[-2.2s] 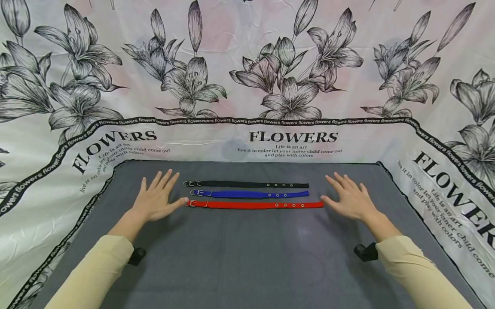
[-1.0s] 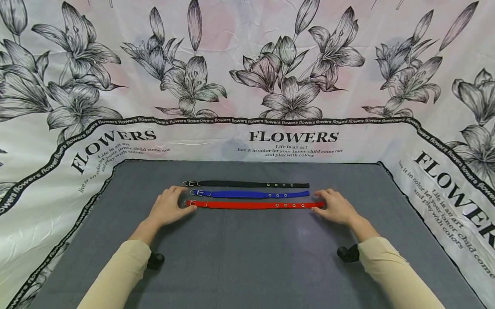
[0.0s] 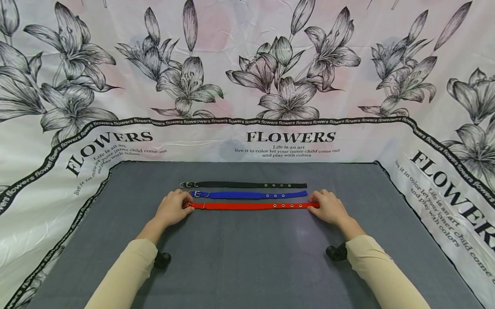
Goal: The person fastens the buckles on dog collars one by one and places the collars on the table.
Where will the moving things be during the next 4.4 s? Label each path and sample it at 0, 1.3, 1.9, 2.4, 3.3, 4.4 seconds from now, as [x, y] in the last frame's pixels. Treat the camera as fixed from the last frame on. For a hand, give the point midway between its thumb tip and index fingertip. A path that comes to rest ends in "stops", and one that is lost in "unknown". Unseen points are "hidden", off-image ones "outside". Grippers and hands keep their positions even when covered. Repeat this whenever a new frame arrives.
red dog collar: [252, 206] [251, 206] [250, 199] [250, 193] [249, 190] [255, 224]
left hand: [198, 205] [196, 203] [192, 200] [189, 195] [193, 186] [215, 186]
right hand: [313, 204] [314, 202] [316, 197] [317, 191] [315, 182] [299, 178]

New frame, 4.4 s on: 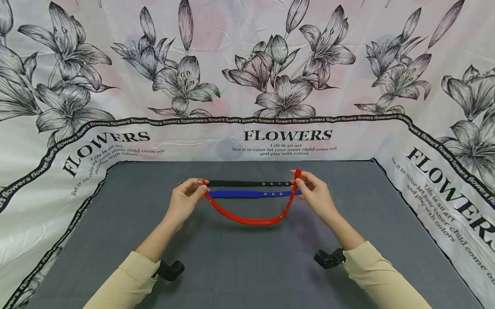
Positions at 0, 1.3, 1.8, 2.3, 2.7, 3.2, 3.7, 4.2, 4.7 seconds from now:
red dog collar: [252, 222] [252, 235] stops
left hand: [212, 185] [238, 183] [246, 184] [250, 188] [250, 189] stops
right hand: [296, 176] [268, 189] [259, 193] [258, 194] stops

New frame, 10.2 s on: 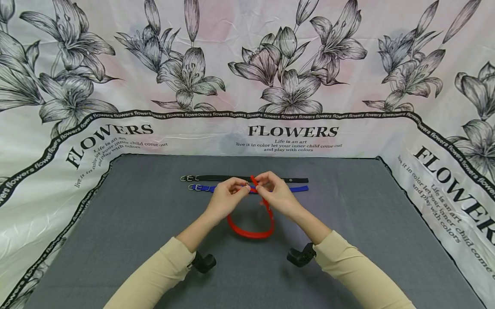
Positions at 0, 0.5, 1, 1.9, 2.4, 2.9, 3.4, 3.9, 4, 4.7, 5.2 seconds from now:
left hand: [254, 186] [255, 185] [256, 187] [253, 185] [247, 179] [241, 175] [244, 176] [248, 179] [247, 178] [248, 181] [255, 190]

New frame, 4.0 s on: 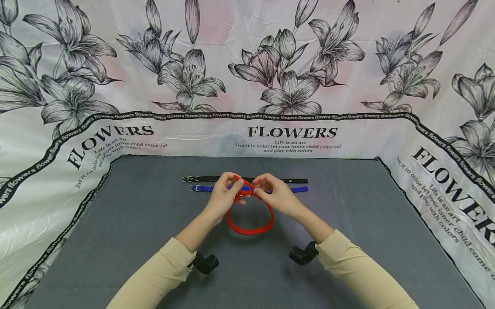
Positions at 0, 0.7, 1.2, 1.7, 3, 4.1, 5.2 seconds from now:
left hand: [246, 178] [248, 181] [255, 191] [256, 189] [255, 193] [254, 185] [258, 196]

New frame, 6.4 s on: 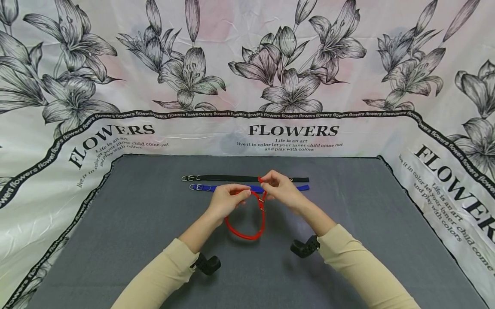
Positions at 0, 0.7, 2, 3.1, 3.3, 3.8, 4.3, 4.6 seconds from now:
red dog collar: [244, 237] [244, 237] [245, 235] [245, 230] [244, 224] [245, 225] [242, 228] [234, 231]
left hand: [255, 189] [258, 188] [257, 188] [252, 186] [247, 181] [241, 185] [233, 194] [221, 198]
right hand: [263, 184] [263, 193] [263, 192] [259, 194] [260, 196] [263, 196] [259, 197] [250, 202]

